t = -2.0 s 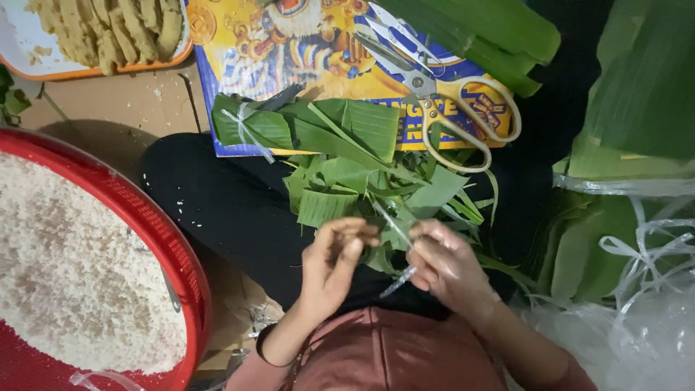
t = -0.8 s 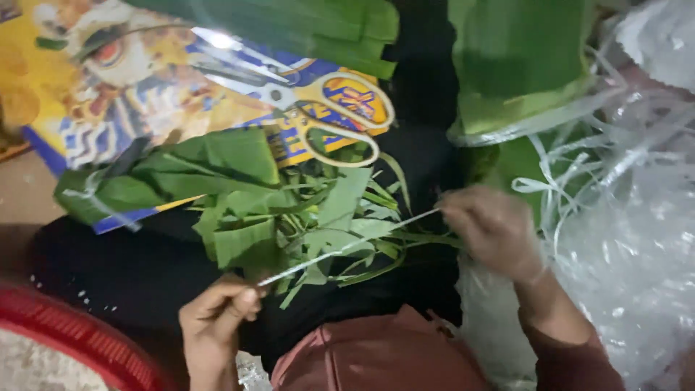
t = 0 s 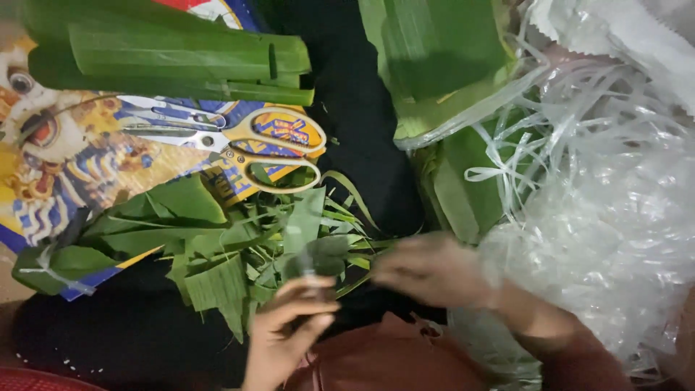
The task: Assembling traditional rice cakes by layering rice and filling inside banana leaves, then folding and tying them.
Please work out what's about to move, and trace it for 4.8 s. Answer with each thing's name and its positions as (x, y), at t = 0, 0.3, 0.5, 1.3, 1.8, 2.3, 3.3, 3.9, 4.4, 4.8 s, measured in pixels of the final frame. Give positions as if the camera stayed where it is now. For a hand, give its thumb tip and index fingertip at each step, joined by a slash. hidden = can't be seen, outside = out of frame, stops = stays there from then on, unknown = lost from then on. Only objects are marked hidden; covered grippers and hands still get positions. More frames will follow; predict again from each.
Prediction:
clear plastic tying string: (315, 277) (333, 254) (301, 286) (274, 294) (246, 304) (256, 295) (271, 280) (284, 288) (272, 287) (275, 280)
left hand: (329, 321)/(332, 308) (325, 301)/(327, 288) (237, 296)/(230, 286) (175, 320)/(171, 317) (202, 321)/(196, 310) (233, 304)/(234, 292) (283, 306)/(278, 300) (285, 312)/(297, 308) (270, 297)/(278, 293) (274, 298)/(280, 295)
right hand: (385, 272)/(384, 267) (356, 293)/(352, 285) (383, 285)/(382, 283) (528, 184)/(527, 185) (325, 299)/(313, 266) (292, 292)/(282, 294) (303, 308)/(296, 300) (316, 286)/(287, 284) (302, 301)/(286, 295) (296, 316)/(277, 308)

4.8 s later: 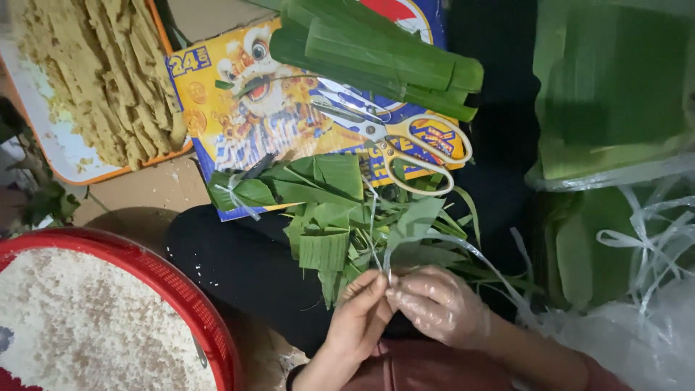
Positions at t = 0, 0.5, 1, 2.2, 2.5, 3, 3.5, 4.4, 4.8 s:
banana-leaf rice roll: (285, 185) (285, 185) (285, 185) (285, 185) (285, 185) (285, 185) (285, 185) (288, 183) (305, 236)
cream-handled scissors: (389, 136) (389, 136) (389, 136) (389, 136) (389, 136) (389, 136) (389, 136) (395, 136) (406, 161)
clear plastic tying string: (388, 266) (398, 276) (379, 282) (402, 287) (402, 293) (400, 281) (399, 275) (375, 272) (375, 272)
left hand: (379, 281)/(386, 280) (388, 309)/(407, 267) (400, 311)/(411, 296) (396, 296)/(395, 283) (396, 299)/(397, 291) (395, 293)/(395, 282) (395, 292)/(394, 275) (296, 204)/(309, 142) (325, 220)/(307, 177)
right hand: (397, 306)/(387, 291) (421, 297)/(420, 286) (414, 323)/(395, 323) (412, 292)/(402, 290) (412, 294)/(408, 289) (412, 291)/(407, 283) (411, 287)/(401, 280) (419, 178)/(415, 135) (423, 196)/(425, 143)

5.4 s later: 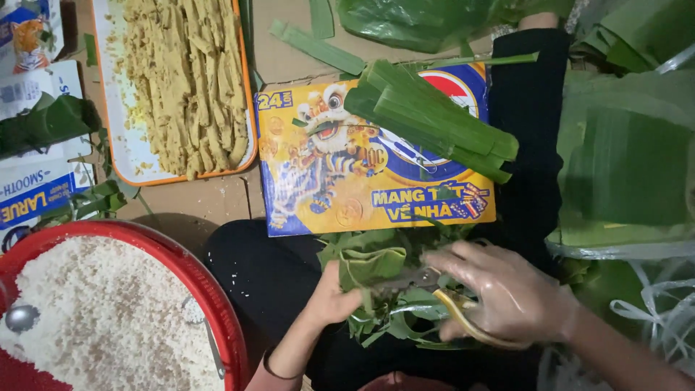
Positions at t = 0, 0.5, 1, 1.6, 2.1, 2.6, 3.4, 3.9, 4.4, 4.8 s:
banana-leaf rice roll: (364, 272) (389, 285) (313, 252) (320, 254) (335, 250) (328, 278) (255, 284) (316, 269) (320, 267) (311, 272)
cream-handled scissors: (440, 295) (443, 305) (429, 189) (416, 181) stops
small square leaf offcut: hidden hidden (386, 200) (386, 200) (386, 200) (371, 196) (379, 235) (379, 235) hidden hidden
thin curved leaf trimming: hidden hidden hidden (330, 149) (330, 149) (330, 149) (302, 143) (309, 135) (455, 111) (360, 356)
left hand: (373, 290)/(387, 263) (395, 310)/(404, 309) (342, 252)/(286, 209) (352, 251)/(319, 225) (372, 244)/(343, 222) (360, 289)/(327, 220) (296, 288)/(259, 259) (360, 268)/(327, 239) (364, 274)/(334, 240) (356, 260)/(322, 236)
right hand: (445, 357)/(429, 251) (434, 331)/(446, 298) (434, 245)/(441, 195) outside outside (374, 231)/(378, 202) (352, 175)/(342, 166) (375, 166)/(382, 151) (440, 119)/(436, 109) (436, 338)/(428, 326)

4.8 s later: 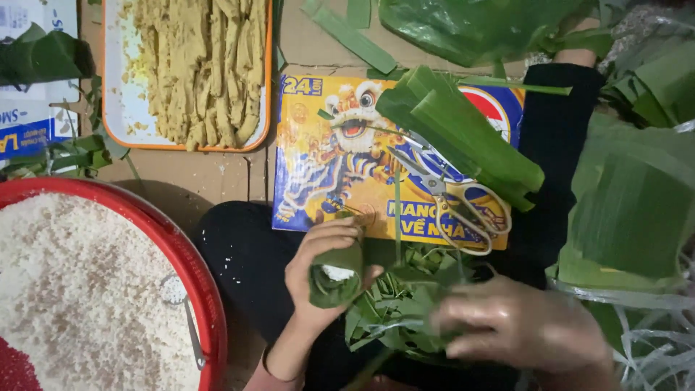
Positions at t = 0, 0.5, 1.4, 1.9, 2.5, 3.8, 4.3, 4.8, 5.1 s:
banana-leaf rice roll: (337, 274) (378, 266) (402, 270) (399, 258) (387, 257) (389, 253) (370, 267) stops
light green banana leaf strip: hidden hidden hidden hidden hidden (464, 137) (392, 269) (397, 271) (395, 264)
left hand: (378, 264)/(350, 237) (403, 265)/(392, 228) (421, 275)/(425, 242) (416, 261)/(409, 237) (394, 276)/(398, 252) (387, 272)/(379, 244) (384, 284)/(379, 260) stops
right hand: (457, 356)/(448, 341) (446, 297)/(439, 271) (419, 292)/(418, 260) (422, 279)/(414, 255) (425, 278)/(397, 243) (495, 155)/(504, 148) (409, 302)/(404, 278) (404, 308)/(401, 257) (401, 302)/(398, 248)

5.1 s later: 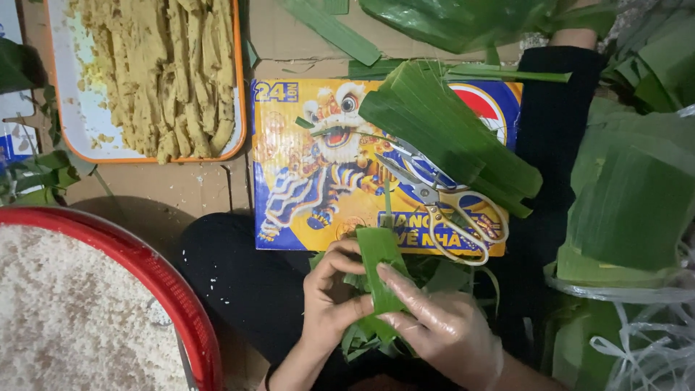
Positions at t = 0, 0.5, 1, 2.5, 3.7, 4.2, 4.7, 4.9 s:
banana-leaf rice roll: (358, 285) (381, 293) (382, 282) (374, 266) (379, 260) (396, 255) (394, 248) (389, 248)
clear plastic tying string: hidden hidden hidden hidden hidden hidden (582, 331) (582, 241)
dark green banana leaf strip: hidden hidden hidden (379, 253) (379, 260) (395, 255) (394, 247) (389, 247)
left hand: (378, 303)/(364, 276) (387, 312)/(399, 263) (398, 295)/(396, 262) (365, 280)/(403, 251) (415, 263)/(398, 232) (427, 262)/(400, 229) (420, 253)/(402, 221) (415, 254)/(402, 222)
right hand: (391, 317)/(387, 264) (394, 294)/(385, 259) (396, 303)/(385, 224) (396, 306)/(382, 256) (425, 274)/(419, 223) (405, 275)/(401, 230) outside (584, 280)/(588, 268)

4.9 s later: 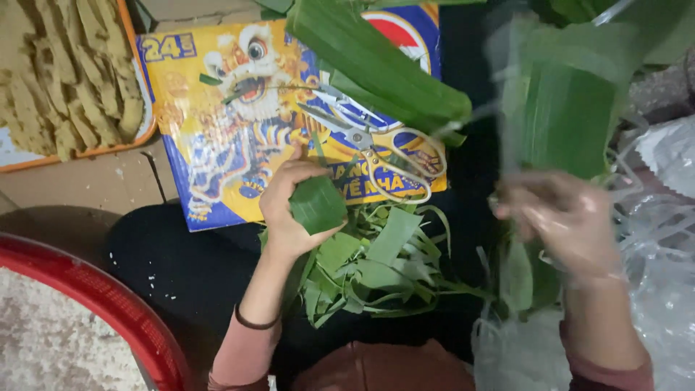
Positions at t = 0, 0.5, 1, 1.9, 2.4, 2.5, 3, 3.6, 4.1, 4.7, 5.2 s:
banana-leaf rice roll: (317, 204) (319, 201) (331, 206) (329, 211) (316, 209) (315, 207) (330, 219) (324, 223) (318, 209) (306, 210) (305, 208)
clear plastic tying string: (508, 163) (432, 202) (394, 184) (329, 207) (315, 229) (315, 226) (316, 223) (314, 236) (311, 189) (427, 274) (413, 247)
dark green banana leaf strip: (317, 203) (319, 201) (331, 206) (330, 212) (317, 208) (317, 206) (332, 219) (325, 224) (318, 209) (328, 176) (387, 257)
left hand: (346, 206)/(324, 174) (345, 203)/(324, 171) (348, 203)/(329, 176) (349, 202)/(329, 179) (342, 222)/(328, 180) (342, 223)/(326, 180) (346, 220)/(332, 188) (354, 223)/(337, 190) (344, 204)/(325, 175) (351, 209)/(307, 151) (339, 194)/(321, 170)
right hand: (514, 202)/(517, 189) (442, 162)/(400, 152) (426, 189)/(416, 161) (359, 225)/(328, 173) (341, 228)/(310, 184) (347, 232)/(313, 182) (351, 246)/(326, 189) (351, 240)/(331, 203) (329, 258)/(340, 187) (335, 193)/(346, 182) (427, 267)/(421, 253)

